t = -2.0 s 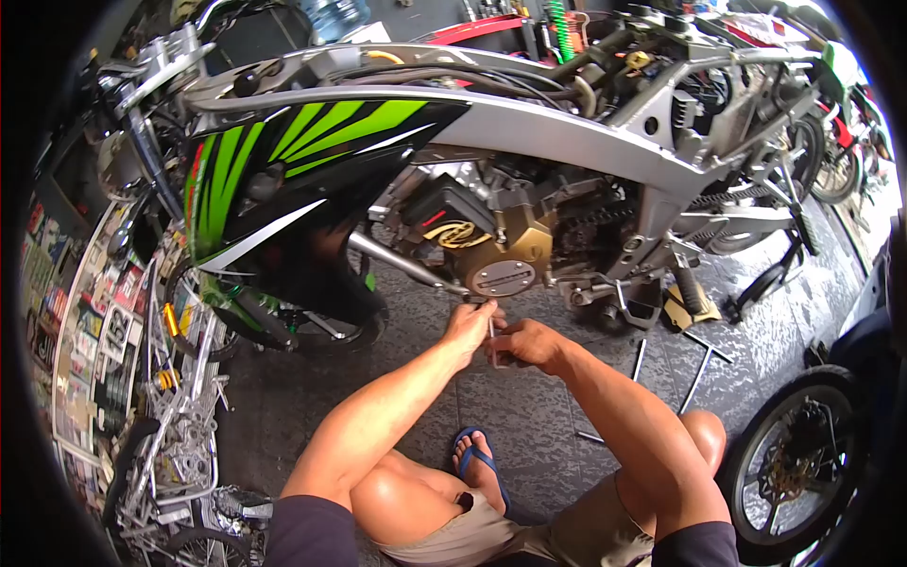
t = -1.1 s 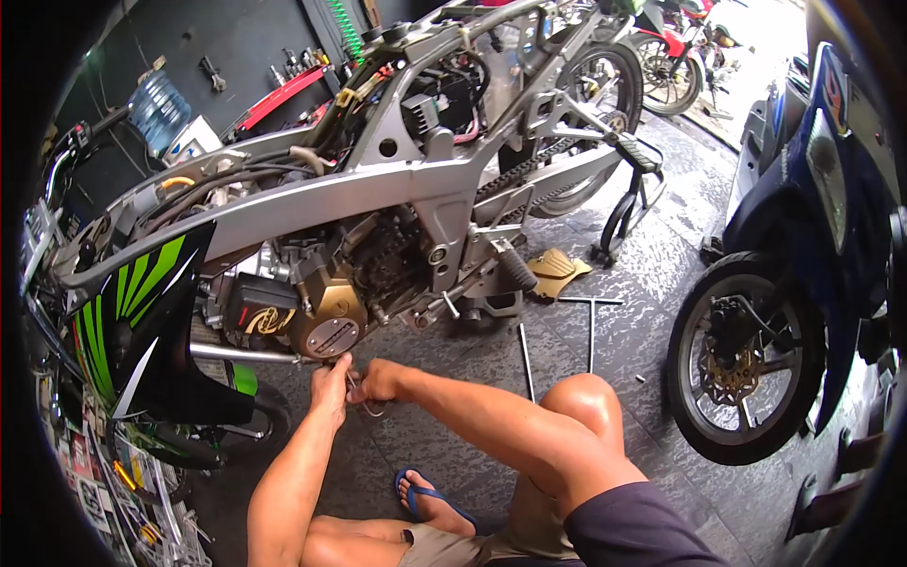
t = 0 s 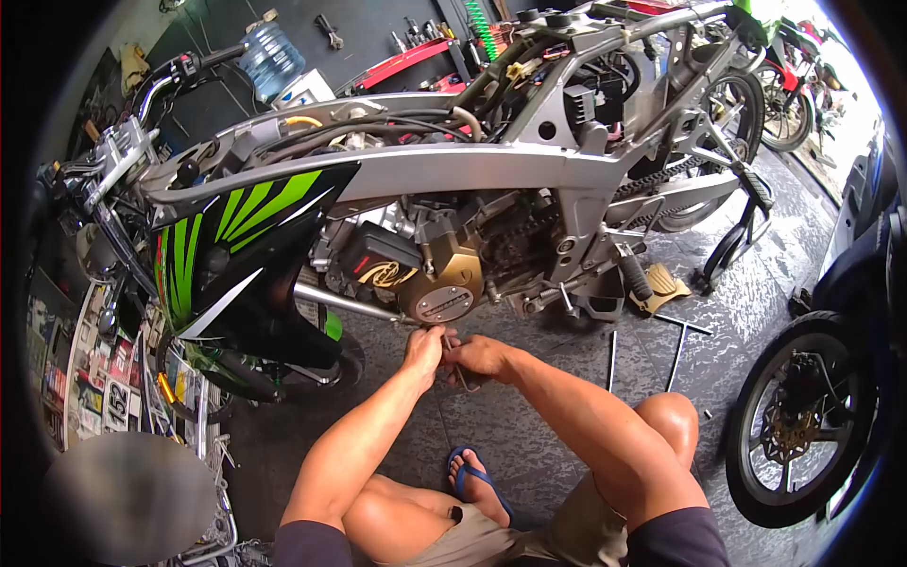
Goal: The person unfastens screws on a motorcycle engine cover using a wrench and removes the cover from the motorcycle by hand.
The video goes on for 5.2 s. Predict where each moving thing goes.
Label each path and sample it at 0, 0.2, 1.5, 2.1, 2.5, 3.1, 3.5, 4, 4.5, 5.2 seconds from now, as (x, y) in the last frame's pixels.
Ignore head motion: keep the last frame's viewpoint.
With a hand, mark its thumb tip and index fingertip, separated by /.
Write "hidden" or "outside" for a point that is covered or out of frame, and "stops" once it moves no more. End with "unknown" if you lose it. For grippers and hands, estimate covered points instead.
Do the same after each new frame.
L-shaped metal hex key: (455, 361) (455, 362) (494, 342) (508, 345) (500, 360) (493, 358) (497, 352) (481, 351) (500, 342) (499, 348)
left hand: (444, 324)/(452, 333) (441, 319)/(447, 324) (485, 311)/(481, 297) (495, 311)/(494, 317) (491, 306)/(494, 323) (492, 313)/(501, 333) (492, 315)/(496, 333) (489, 316)/(499, 334) (495, 317)/(499, 330) (488, 315)/(492, 331)
right hand: (441, 358)/(448, 369) (450, 363)/(458, 367) (478, 349)/(482, 359) (498, 363)/(508, 354) (487, 373)/(499, 376) (484, 367)/(486, 374) (500, 371)/(511, 359) (464, 356)/(466, 334) (456, 358)/(454, 309) (451, 359)/(455, 301)

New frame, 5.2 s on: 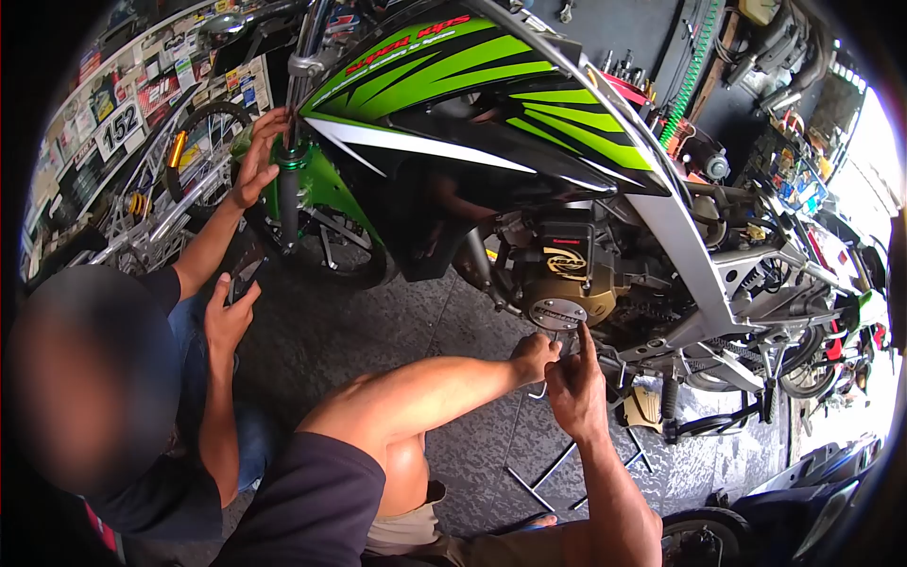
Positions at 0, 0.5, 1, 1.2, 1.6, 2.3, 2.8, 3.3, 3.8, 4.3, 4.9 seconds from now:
left hand: (564, 343)/(550, 355) (565, 349)/(545, 357) (567, 339)/(555, 341) (565, 336)/(553, 342) (566, 340)/(547, 334) (564, 342)/(558, 355) (562, 342)/(558, 357) (562, 342)/(557, 354) (568, 328)/(565, 339) (565, 335)/(563, 347) (527, 319)/(522, 316)
right hand: (556, 368)/(589, 326) (572, 359)/(622, 315) (565, 377)/(557, 390) (555, 374)/(547, 387) (553, 370)/(550, 384) (558, 366)/(547, 374) (551, 370)/(546, 379) (547, 376)/(545, 380) (532, 414)/(532, 420) (559, 409)/(561, 411) (565, 326)/(549, 330)

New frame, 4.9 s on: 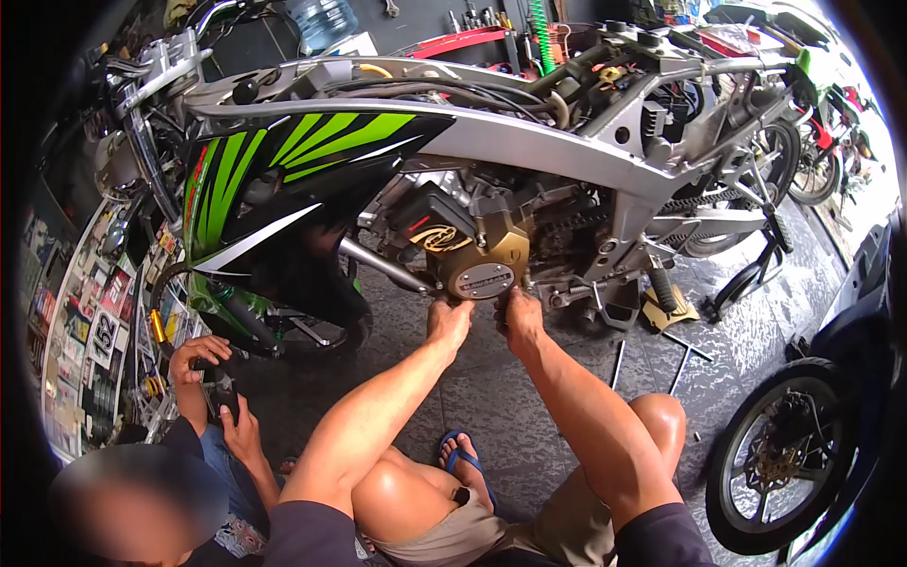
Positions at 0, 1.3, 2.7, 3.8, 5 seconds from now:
L-shaped metal hex key: hidden hidden hidden (478, 253) (628, 408)
left hand: (471, 299)/(468, 298) (435, 270)/(445, 296) (446, 298)/(453, 303) (460, 305)/(467, 313) (626, 475)/(609, 432)
right hand: (514, 283)/(501, 296) (506, 287)/(502, 292) (480, 257)/(488, 241) (501, 262)/(505, 253) (589, 363)/(581, 368)

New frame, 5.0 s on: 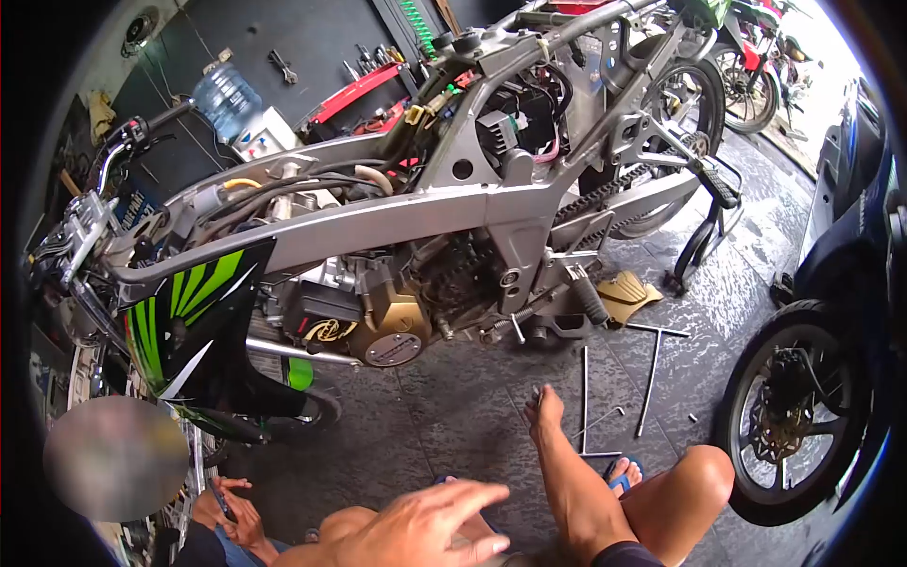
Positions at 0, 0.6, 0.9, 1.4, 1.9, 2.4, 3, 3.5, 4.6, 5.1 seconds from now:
left hand: (513, 542)/(504, 494) (423, 398)/(418, 389) (344, 352)/(362, 362) (343, 336)/(375, 333) (336, 337)/(385, 327) (342, 340)/(381, 326) (343, 343)/(388, 327) (356, 339)/(397, 329) (343, 334)/(369, 333) (345, 340)/(362, 338)
right hand: (548, 383)/(540, 390) (560, 334)/(549, 338) (491, 379)/(487, 385) (370, 316)/(412, 275) (365, 325)/(413, 275) (369, 319)/(416, 272) (381, 331)/(414, 282) (166, 189)/(178, 167) (467, 333)/(461, 331) (416, 311)/(419, 288)

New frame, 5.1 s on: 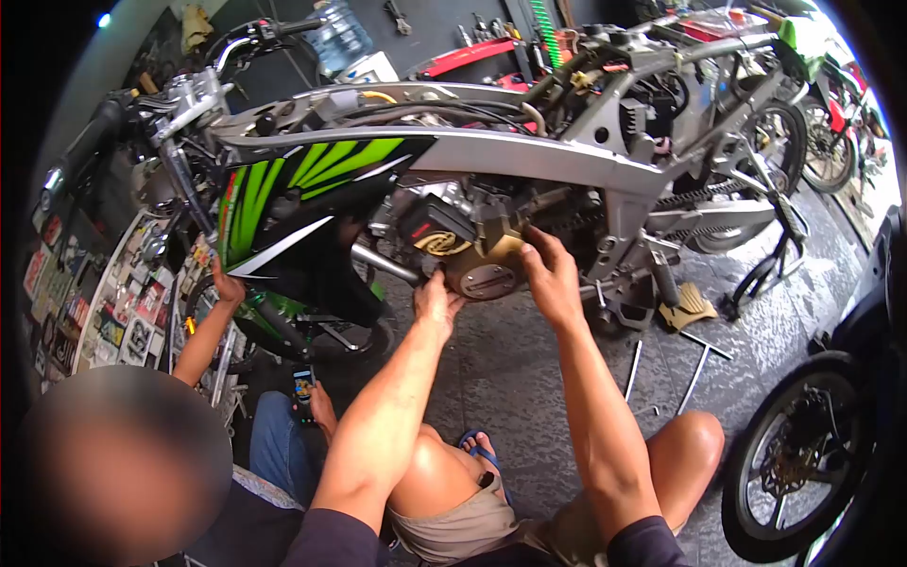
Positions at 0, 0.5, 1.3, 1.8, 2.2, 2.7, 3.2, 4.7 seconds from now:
left hand: (438, 265)/(452, 270) (435, 266)/(449, 264) (438, 267)/(447, 269) (436, 263)/(447, 267) (440, 261)/(444, 261) (441, 256)/(439, 249) (440, 256)/(440, 255) (477, 284)/(499, 280)
right hand: (528, 246)/(532, 229) (529, 224)/(533, 219) (525, 208)/(528, 223) (525, 210)/(526, 221) (523, 203)/(529, 220) (523, 202)/(534, 208) (525, 206)/(534, 211) (701, 359)/(703, 354)

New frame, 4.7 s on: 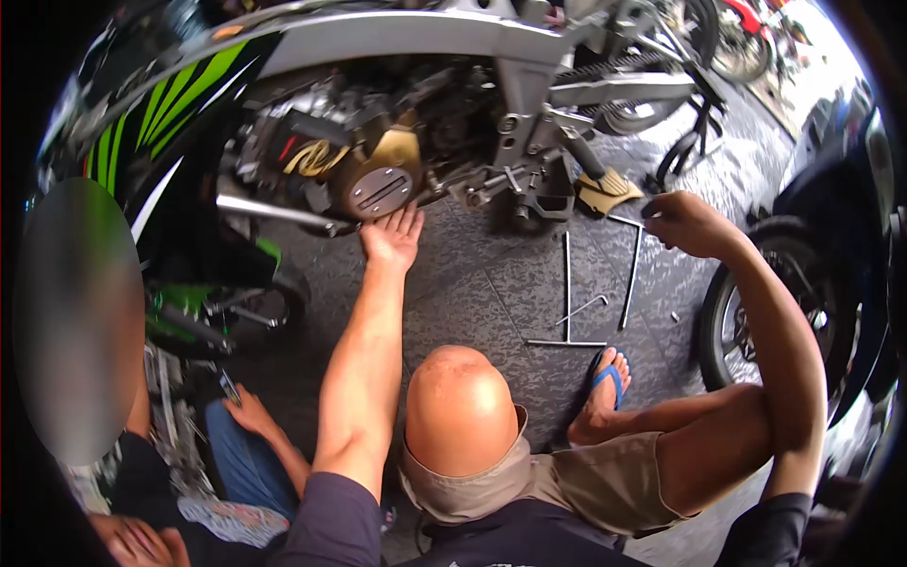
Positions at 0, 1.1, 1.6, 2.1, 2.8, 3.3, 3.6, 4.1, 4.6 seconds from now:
left hand: (372, 205)/(396, 196) (318, 191)/(328, 186) (317, 195)/(320, 188) (322, 193)/(327, 191) (320, 195)/(326, 201) (319, 193)/(333, 197) (326, 203)/(337, 202) (331, 213)/(328, 208) (325, 214)/(327, 205)
right hand: (651, 227)/(649, 224) (467, 339)/(475, 333) (448, 396)/(443, 374) (440, 390)/(420, 354) (538, 326)/(539, 300) (593, 317)/(601, 319) (567, 323)/(577, 322) (563, 322)/(575, 325) (512, 327)/(515, 334)

